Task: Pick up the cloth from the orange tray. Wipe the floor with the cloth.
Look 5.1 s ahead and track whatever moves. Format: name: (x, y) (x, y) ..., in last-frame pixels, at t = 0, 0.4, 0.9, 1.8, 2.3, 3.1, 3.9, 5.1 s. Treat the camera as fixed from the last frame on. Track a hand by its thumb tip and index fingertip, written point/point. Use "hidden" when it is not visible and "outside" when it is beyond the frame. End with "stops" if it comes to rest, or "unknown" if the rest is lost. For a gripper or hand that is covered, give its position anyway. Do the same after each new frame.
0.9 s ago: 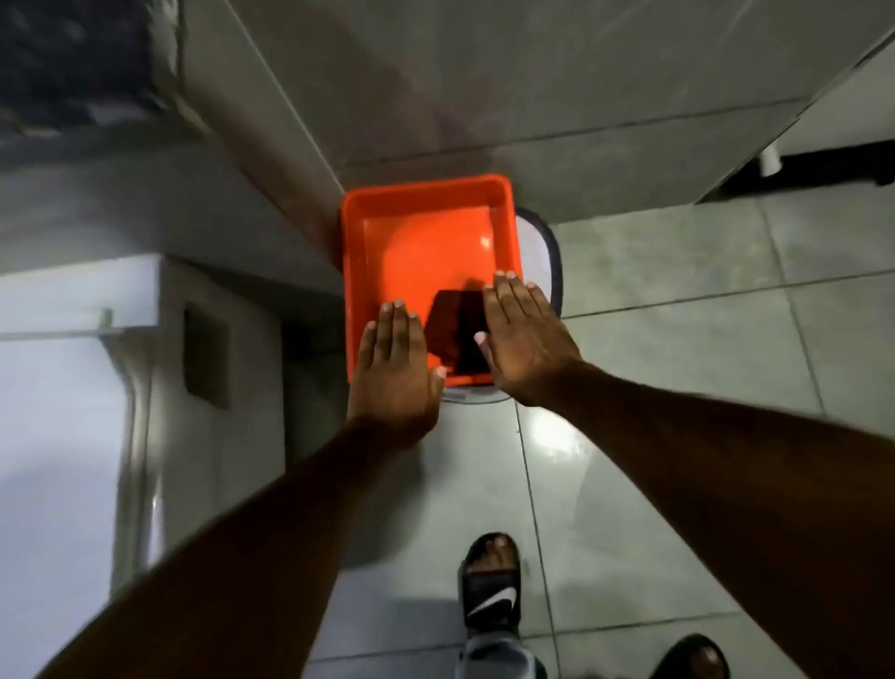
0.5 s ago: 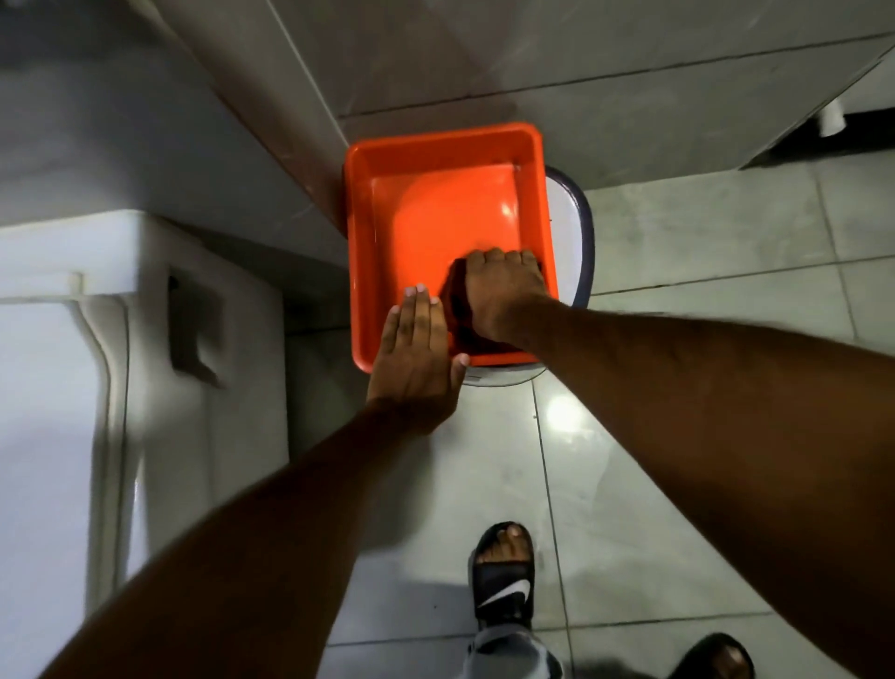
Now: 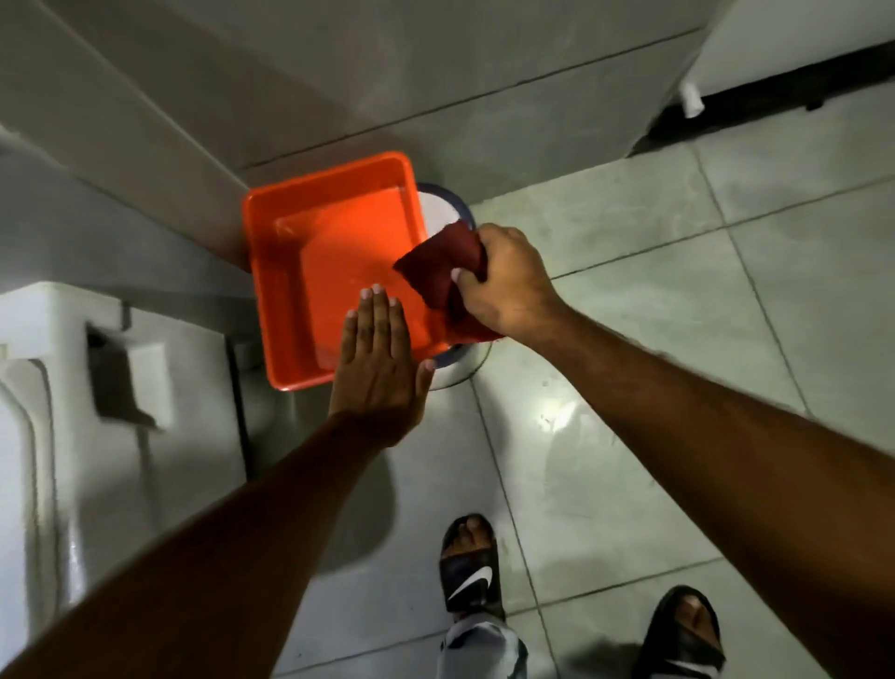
dark red cloth: (450, 277) (682, 412) (677, 426) (709, 395) (656, 396) (740, 448) (637, 497) (700, 478)
left hand: (431, 355)/(391, 302) (612, 424)/(607, 372) (595, 416)/(605, 378) (580, 411)/(613, 373) stops
right hand: (456, 268)/(468, 247) (688, 411)/(696, 401) (681, 433)/(703, 407) (671, 408)/(684, 370) (626, 418)/(626, 384) (700, 457)/(717, 421) (640, 534)/(612, 500) (682, 509)/(674, 465)

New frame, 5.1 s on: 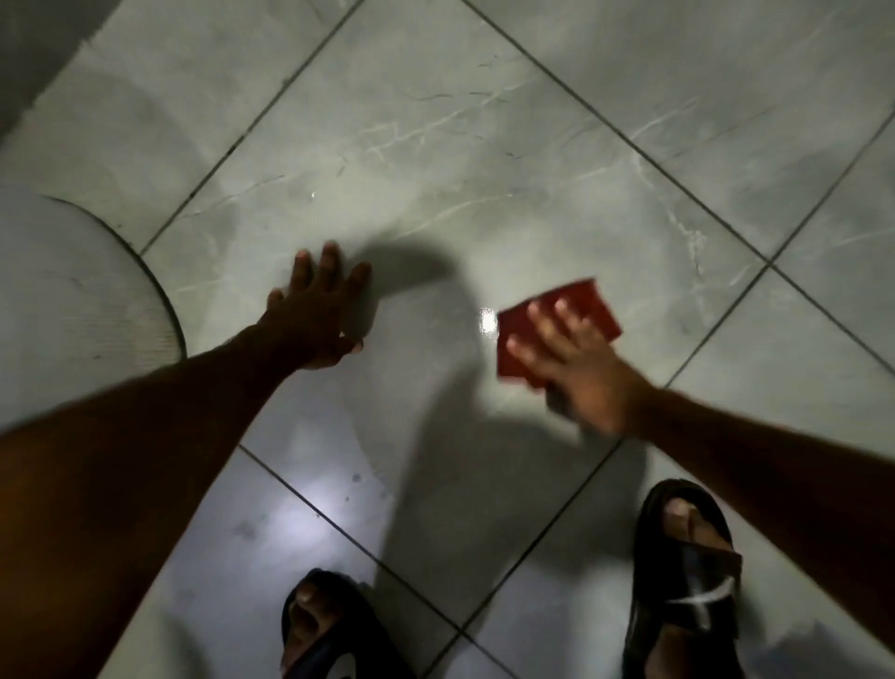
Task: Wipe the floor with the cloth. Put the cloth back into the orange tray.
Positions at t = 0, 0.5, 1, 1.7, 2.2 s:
dark red cloth: (555, 333) (477, 381) (458, 422) hidden outside
left hand: (360, 345)/(363, 259) (366, 364)/(354, 302) (468, 472)/(430, 399) unknown
right hand: (558, 388)/(516, 338) (470, 401)/(459, 368) (504, 425)/(484, 395) unknown

